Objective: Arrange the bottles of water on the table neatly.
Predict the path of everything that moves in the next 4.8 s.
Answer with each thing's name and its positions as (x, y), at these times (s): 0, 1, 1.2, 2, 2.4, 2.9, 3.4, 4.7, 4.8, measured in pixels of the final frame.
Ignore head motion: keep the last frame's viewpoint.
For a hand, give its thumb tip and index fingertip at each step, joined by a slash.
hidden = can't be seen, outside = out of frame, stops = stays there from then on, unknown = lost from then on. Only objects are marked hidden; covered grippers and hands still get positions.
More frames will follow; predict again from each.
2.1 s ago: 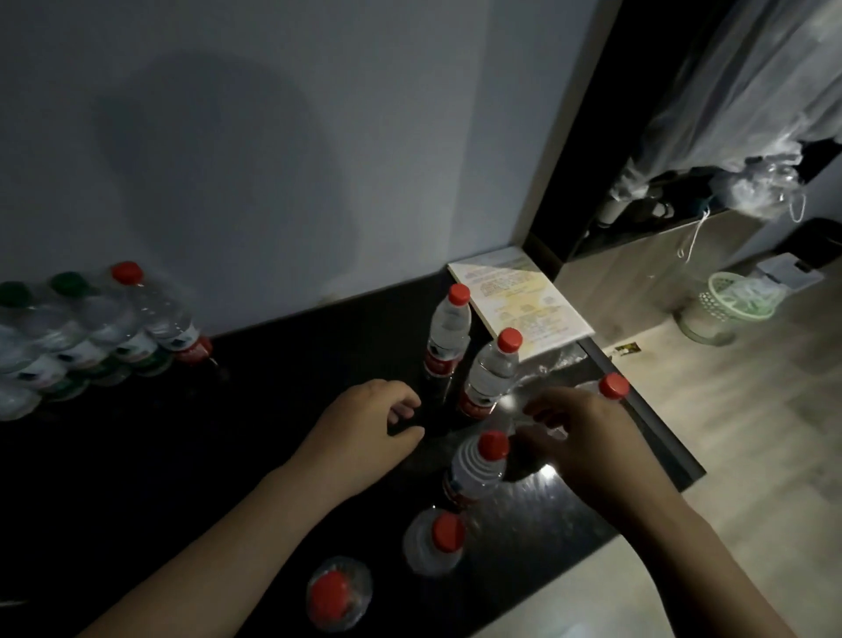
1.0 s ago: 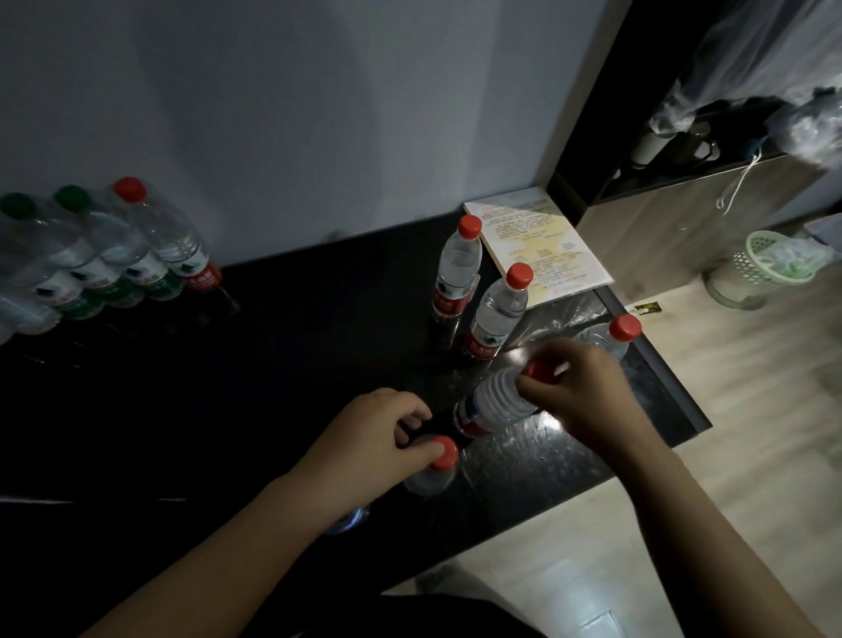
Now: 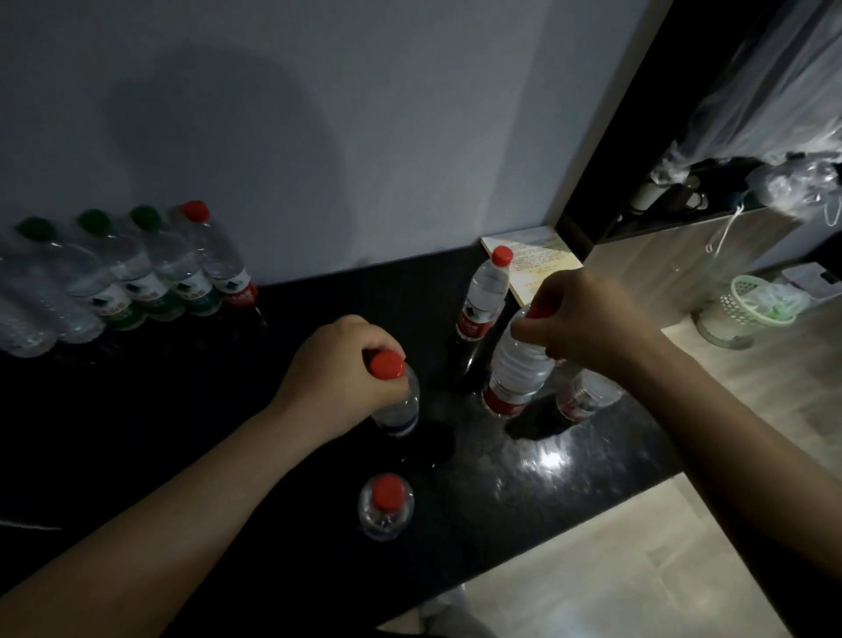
red-capped water bottle with red label: (518, 367) (266, 256) (254, 249) (260, 256) (260, 248) stops
red-capped water bottle with red label: (393, 396) (189, 358) (188, 350) (198, 348) (222, 323) (301, 294) (319, 293) (307, 257) (307, 258)
left hand: (407, 384)/(406, 365) (173, 326)/(164, 307) (173, 319)/(162, 299) (180, 311)/(171, 293) (207, 281)/(207, 267) (296, 257)/(305, 250) (334, 248)/(307, 239) (302, 214)/(313, 205) (300, 213)/(311, 204)
right hand: (506, 324)/(527, 317) (245, 203)/(261, 213) (236, 197)/(247, 208) (231, 199)/(240, 209) (296, 236)/(314, 242) (376, 278)/(378, 281) (396, 278)/(397, 278) stops

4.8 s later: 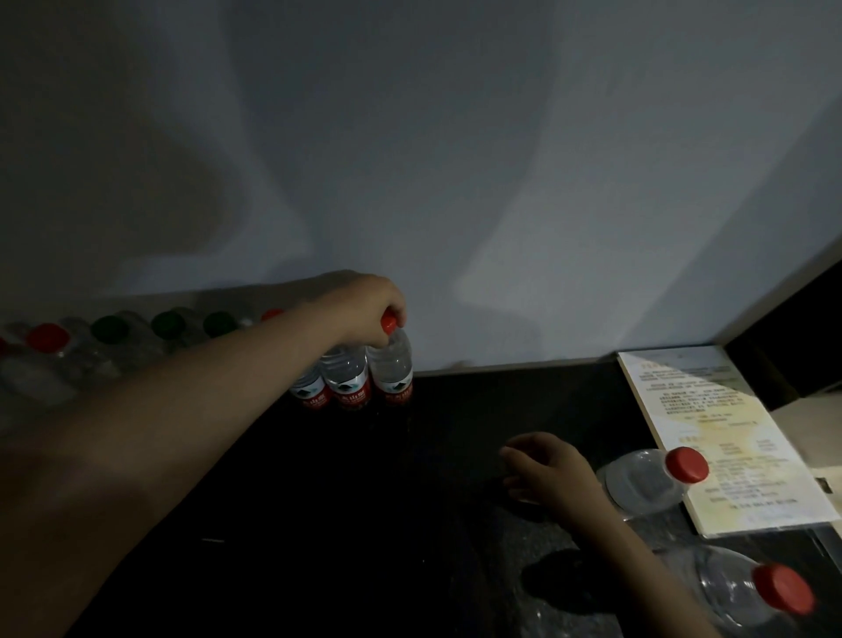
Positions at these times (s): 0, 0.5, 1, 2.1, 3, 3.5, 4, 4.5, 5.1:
red-capped clear bottle without label: hidden hidden hidden outside outside outside outside (300, 585) (311, 476)
red-capped water bottle with red label: hidden hidden outside outside outside outside outside (454, 419) (421, 354)
left hand: (389, 342)/(406, 328) (387, 325)/(403, 305) (396, 435)/(415, 421) outside outside outside outside (313, 554)/(316, 515) (318, 457)/(318, 431)
right hand: (502, 450)/(501, 447) (506, 454)/(506, 455) (529, 505)/(535, 484) outside outside outside (527, 623)/(541, 596) (446, 379)/(483, 374) (408, 319)/(431, 315)

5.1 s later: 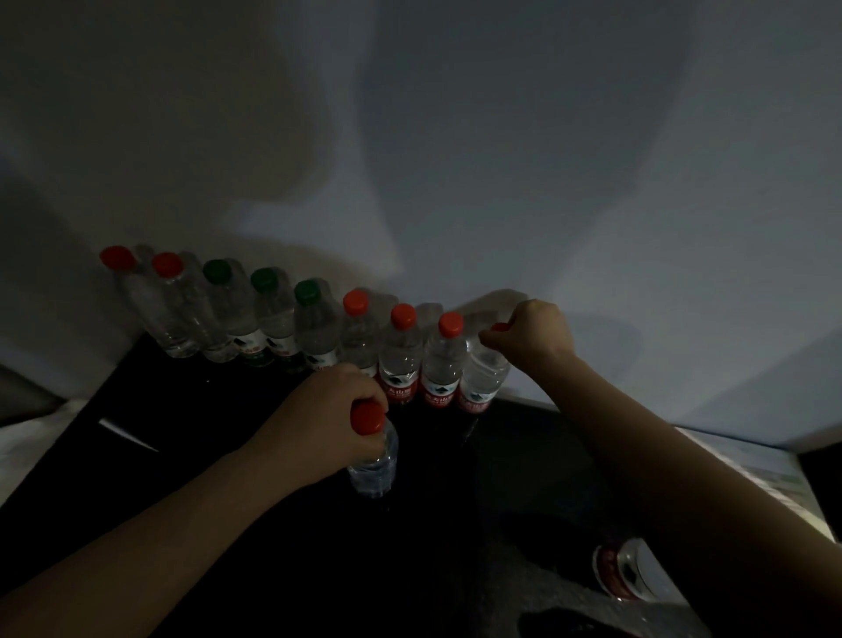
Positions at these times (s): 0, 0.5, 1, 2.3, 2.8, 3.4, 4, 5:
red-capped clear bottle without label: (372, 453) (436, 430) (550, 406) (546, 378) stops
red-capped water bottle with red label: (638, 572) (638, 572) (638, 572) (638, 572) (664, 575) (638, 558) (606, 434) (564, 394)
red-capped water bottle with red label: outside outside outside outside outside outside (730, 546) (683, 488)
left hand: (383, 437)/(389, 414) (452, 415)/(455, 398) (568, 393)/(571, 378) (670, 511)/(676, 477) (803, 631)/(807, 561) (745, 602)/(735, 570) (692, 424)/(668, 406) (621, 369)/(609, 362)
right hand: (485, 334)/(506, 337) (537, 338)/(557, 326) (657, 438)/(661, 430) outside outside outside (808, 553)/(824, 534) (732, 465)/(741, 441)

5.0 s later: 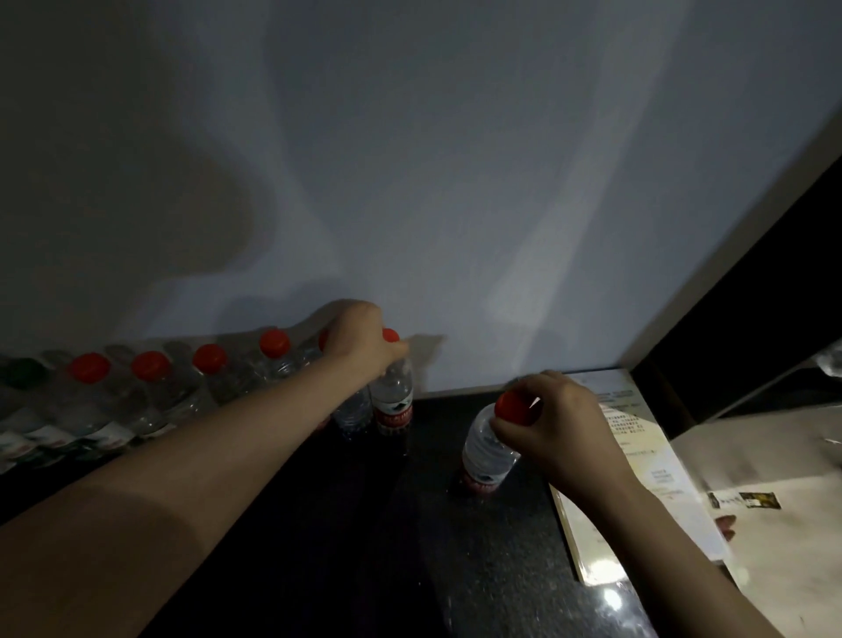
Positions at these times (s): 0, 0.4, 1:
red-capped water bottle with red label: (492, 446) (467, 403) (441, 383)
right hand: (492, 418)/(501, 389) (467, 370)/(473, 351) (441, 349)/(446, 335)

